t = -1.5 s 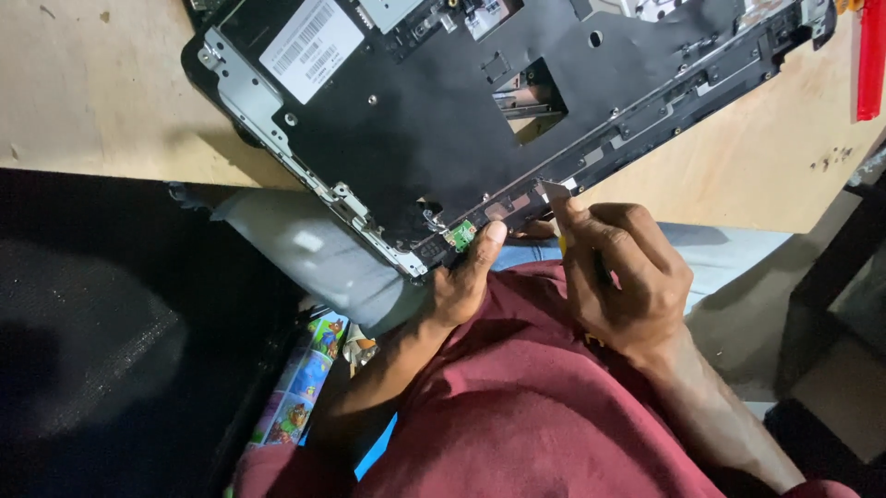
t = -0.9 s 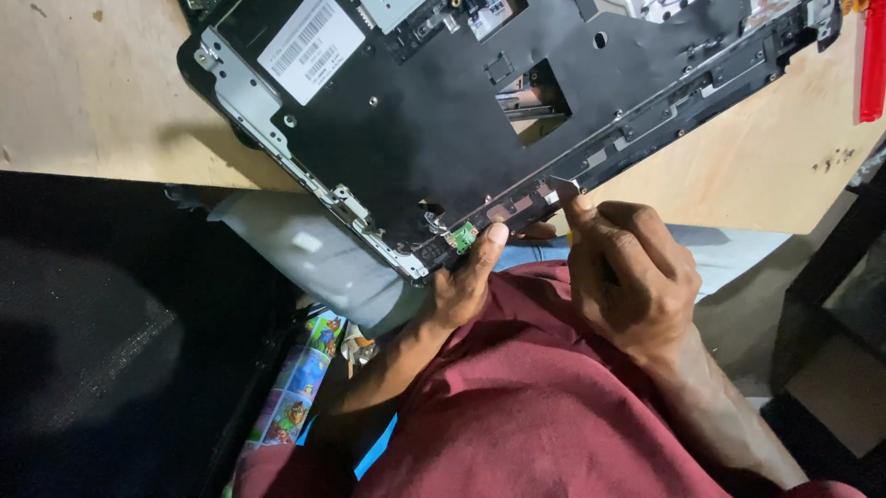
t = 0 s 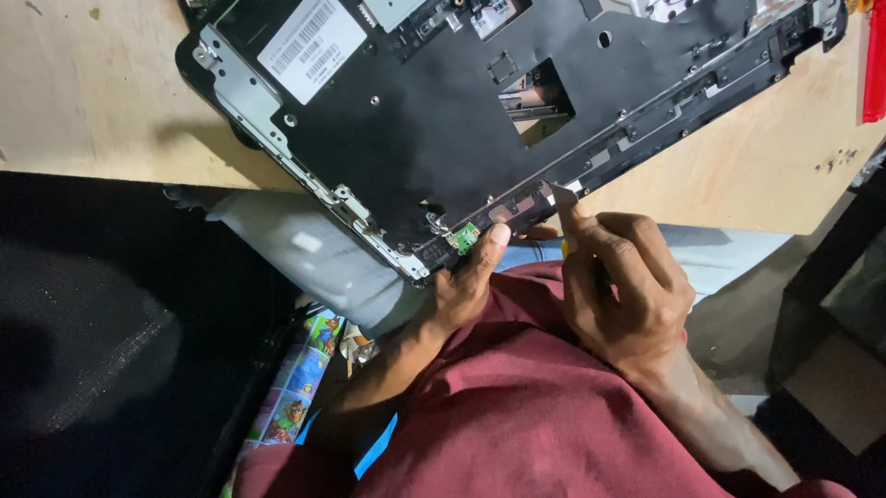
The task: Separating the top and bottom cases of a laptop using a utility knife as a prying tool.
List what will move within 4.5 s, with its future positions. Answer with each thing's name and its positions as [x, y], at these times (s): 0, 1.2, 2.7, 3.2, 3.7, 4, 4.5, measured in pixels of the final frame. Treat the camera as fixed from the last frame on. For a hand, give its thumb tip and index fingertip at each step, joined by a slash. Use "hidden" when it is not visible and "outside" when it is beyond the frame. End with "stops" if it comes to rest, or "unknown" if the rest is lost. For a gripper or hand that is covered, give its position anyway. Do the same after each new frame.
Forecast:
black laptop top case: [483, 105] [484, 104] [477, 98] [480, 104] [503, 82] stops
yellow and black utility knife: [573, 249] [576, 244] [570, 245] [580, 259] [610, 268] [604, 259] [605, 251]
left hand: [497, 255]/[500, 231] [497, 247]/[500, 231] [490, 260]/[495, 228] [504, 232]/[543, 226] [547, 249]/[580, 257] [545, 245]/[571, 234] [530, 232]/[575, 234]
right hand: [575, 234]/[576, 226] [578, 227]/[585, 220] [569, 222]/[568, 215] [566, 255]/[572, 239] [621, 236]/[637, 192] [601, 235]/[614, 197] [596, 230]/[602, 198]

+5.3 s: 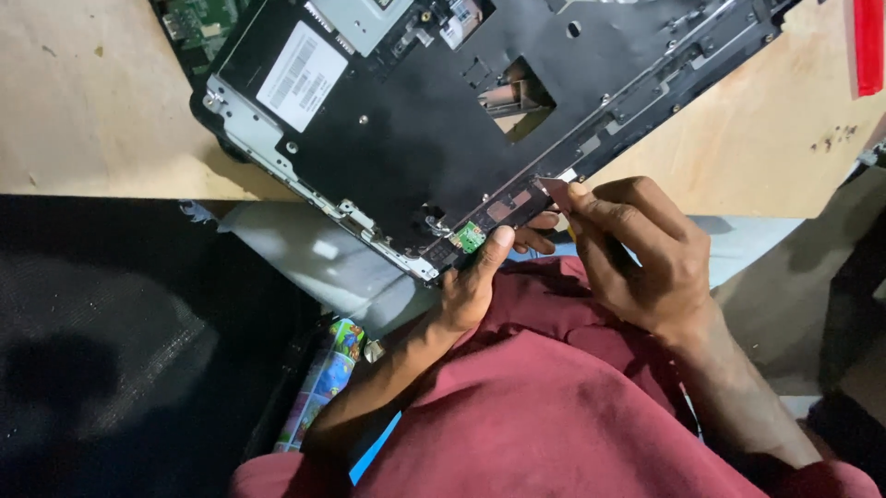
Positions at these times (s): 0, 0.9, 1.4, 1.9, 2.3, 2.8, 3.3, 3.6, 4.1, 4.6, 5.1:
yellow and black utility knife: [583, 242] [589, 242] [578, 245] [585, 240] [599, 244] [589, 240] [587, 239] [596, 238] [608, 240] [592, 238] [601, 240]

